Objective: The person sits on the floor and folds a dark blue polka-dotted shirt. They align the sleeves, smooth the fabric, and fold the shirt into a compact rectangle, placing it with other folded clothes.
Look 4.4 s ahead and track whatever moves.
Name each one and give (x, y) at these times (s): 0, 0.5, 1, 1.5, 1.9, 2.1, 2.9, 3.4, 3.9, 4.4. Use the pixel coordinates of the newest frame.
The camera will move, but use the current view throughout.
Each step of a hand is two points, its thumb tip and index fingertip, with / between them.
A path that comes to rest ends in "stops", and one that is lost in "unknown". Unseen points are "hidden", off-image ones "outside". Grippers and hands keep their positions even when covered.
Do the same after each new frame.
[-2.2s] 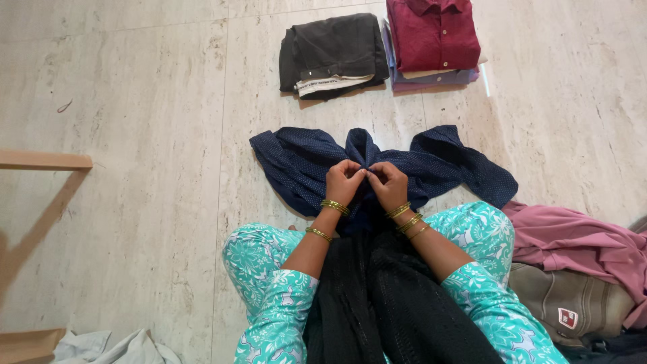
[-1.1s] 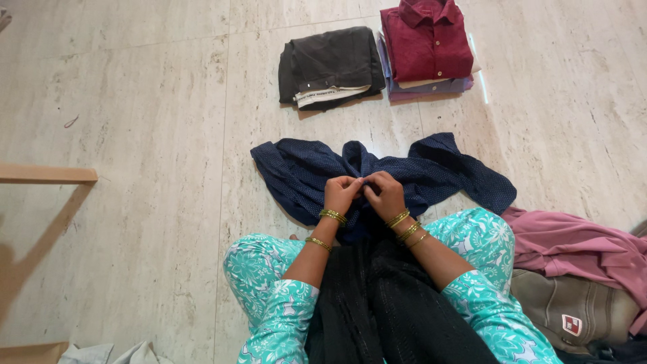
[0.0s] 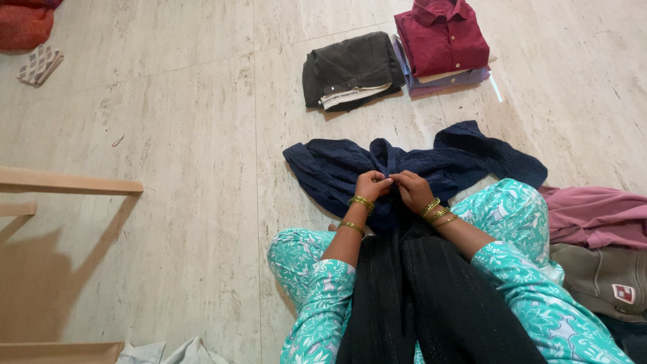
dark blue polka-dotted shirt: (408, 169) (411, 169) (411, 175) (412, 176) (414, 175) (412, 177) (418, 174) (417, 173) (413, 178) (412, 182)
left hand: (392, 178)/(387, 179) (397, 181)/(388, 182) (393, 198)/(386, 196) (397, 209)/(386, 202) (406, 203)/(399, 197) (409, 207)/(406, 201) (411, 206)/(405, 200) (401, 201)/(397, 193) (399, 179)/(388, 169) (386, 180)/(385, 166)
right hand: (399, 183)/(392, 177) (399, 181)/(398, 180) (392, 194)/(395, 193) (393, 190)/(393, 186) (402, 170)/(405, 164) (406, 168)/(411, 160) (428, 149)/(425, 146) (426, 158)/(430, 156) (404, 168)/(403, 166) (405, 173)/(400, 176)

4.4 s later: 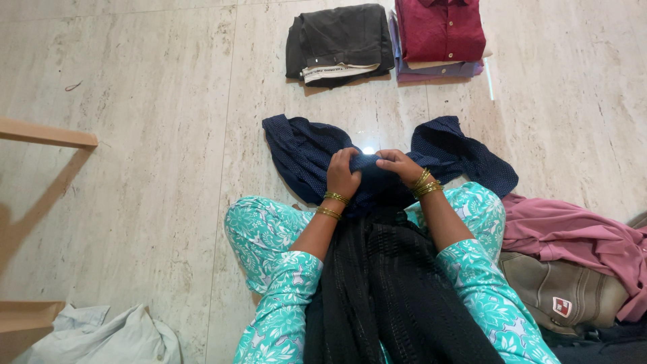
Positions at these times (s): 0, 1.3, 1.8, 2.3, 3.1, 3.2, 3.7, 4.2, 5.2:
left hand: (356, 168)/(356, 153) (372, 174)/(368, 178) (365, 166)/(361, 168) (358, 168)/(366, 167) (363, 167)/(361, 158) (360, 166)/(362, 160) (354, 157)/(353, 155) (352, 155)/(350, 153) (351, 183)/(353, 183)
right hand: (376, 163)/(372, 166) (374, 166)/(374, 170) (382, 163)/(387, 160) (375, 172)/(380, 162) (386, 170)/(392, 166) (388, 172)/(396, 165) (392, 164)/(395, 154) (392, 155)/(389, 149) (374, 188)/(368, 175)

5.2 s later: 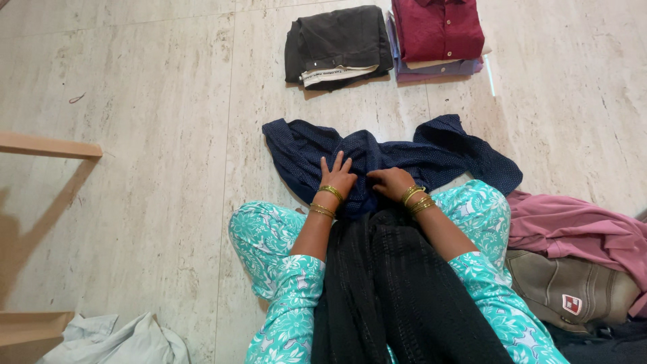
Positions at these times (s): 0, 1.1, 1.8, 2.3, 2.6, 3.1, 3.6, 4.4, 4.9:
left hand: (350, 182)/(352, 182) (338, 150)/(335, 145) (355, 167)/(356, 157) (350, 155)/(349, 152) (352, 161)/(349, 157) (354, 141)/(351, 141) (357, 190)/(356, 187) (366, 184)/(366, 181) (367, 186)/(366, 183)
right hand: (373, 187)/(367, 174) (387, 155)/(386, 146) (389, 154)/(389, 151) (380, 172)/(383, 170) (379, 176)/(381, 174) (387, 151)/(390, 150) (371, 192)/(374, 191) stops

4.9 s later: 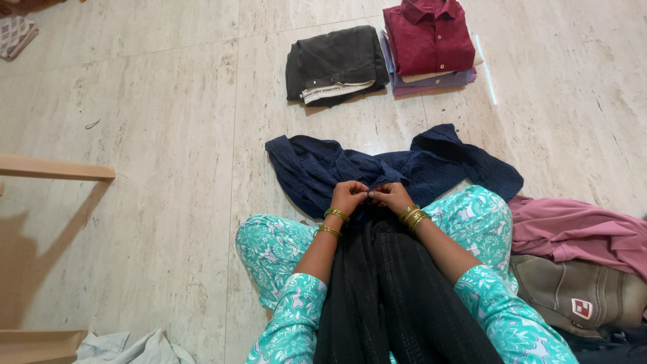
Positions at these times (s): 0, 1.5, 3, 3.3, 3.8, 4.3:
left hand: (367, 193)/(367, 190) (367, 193)/(366, 190) (367, 190)/(367, 187) (367, 191)/(367, 188) (369, 191)/(366, 181) (364, 190)/(360, 170)

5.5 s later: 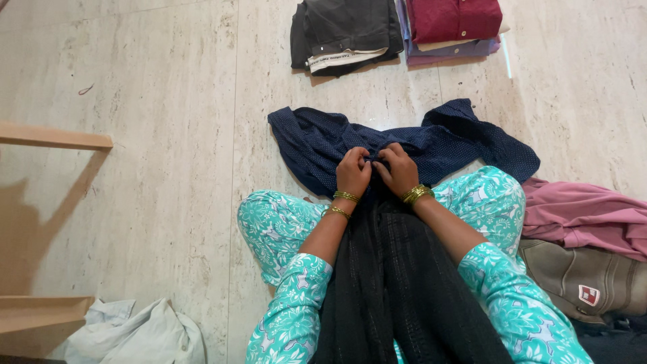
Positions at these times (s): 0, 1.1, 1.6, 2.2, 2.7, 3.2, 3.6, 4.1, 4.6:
dark blue polka-dotted shirt: (398, 145) (389, 142) (397, 145) (400, 142) (394, 146) (395, 146) (398, 141) (395, 105) (408, 109)
left hand: (368, 162)/(365, 154) (360, 154)/(358, 143) (360, 139)/(359, 133) (373, 152)/(373, 147) (368, 153)/(365, 150) (336, 139)/(334, 137) (327, 134)/(326, 129) (330, 127)/(327, 125) (334, 134)/(333, 130)
right hand: (376, 163)/(381, 156) (385, 155)/(393, 139) (389, 180)/(393, 176) (377, 155)/(384, 133) (396, 138)/(396, 135) (435, 120)/(434, 117) (450, 101)/(448, 99) (397, 86)/(401, 65) (409, 127)/(418, 114)

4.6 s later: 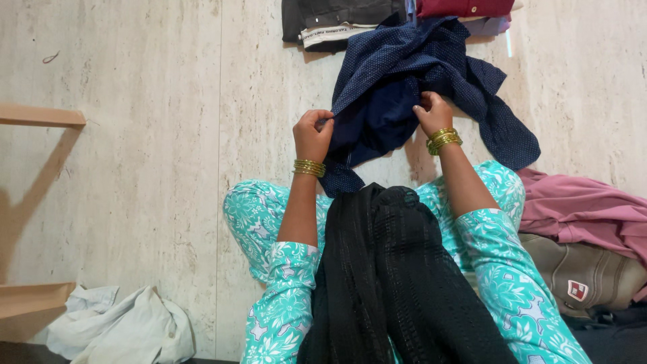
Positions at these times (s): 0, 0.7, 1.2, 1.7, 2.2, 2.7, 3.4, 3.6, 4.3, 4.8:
dark blue polka-dotted shirt: (414, 89) (408, 93) (406, 98) (404, 103) (406, 104) (404, 101) (404, 102) (405, 104) (404, 103) (399, 100)
left hand: (331, 120)/(330, 115) (328, 122)/(332, 114) (331, 132)/(337, 123) (341, 135)/(341, 131) (341, 126)/(342, 122) (320, 115)/(320, 111) (325, 117)/(329, 112) (320, 118)/(329, 113) (332, 123)/(333, 118) (352, 148)/(356, 141)
right hand: (414, 106)/(424, 92) (441, 96)/(446, 100) (396, 170)/(400, 166) (375, 171)/(392, 166) (373, 166)/(390, 163) (376, 161)/(389, 159) (380, 151)/(389, 151) (382, 157)/(391, 150) (401, 153)/(401, 148) (402, 158)/(398, 146)

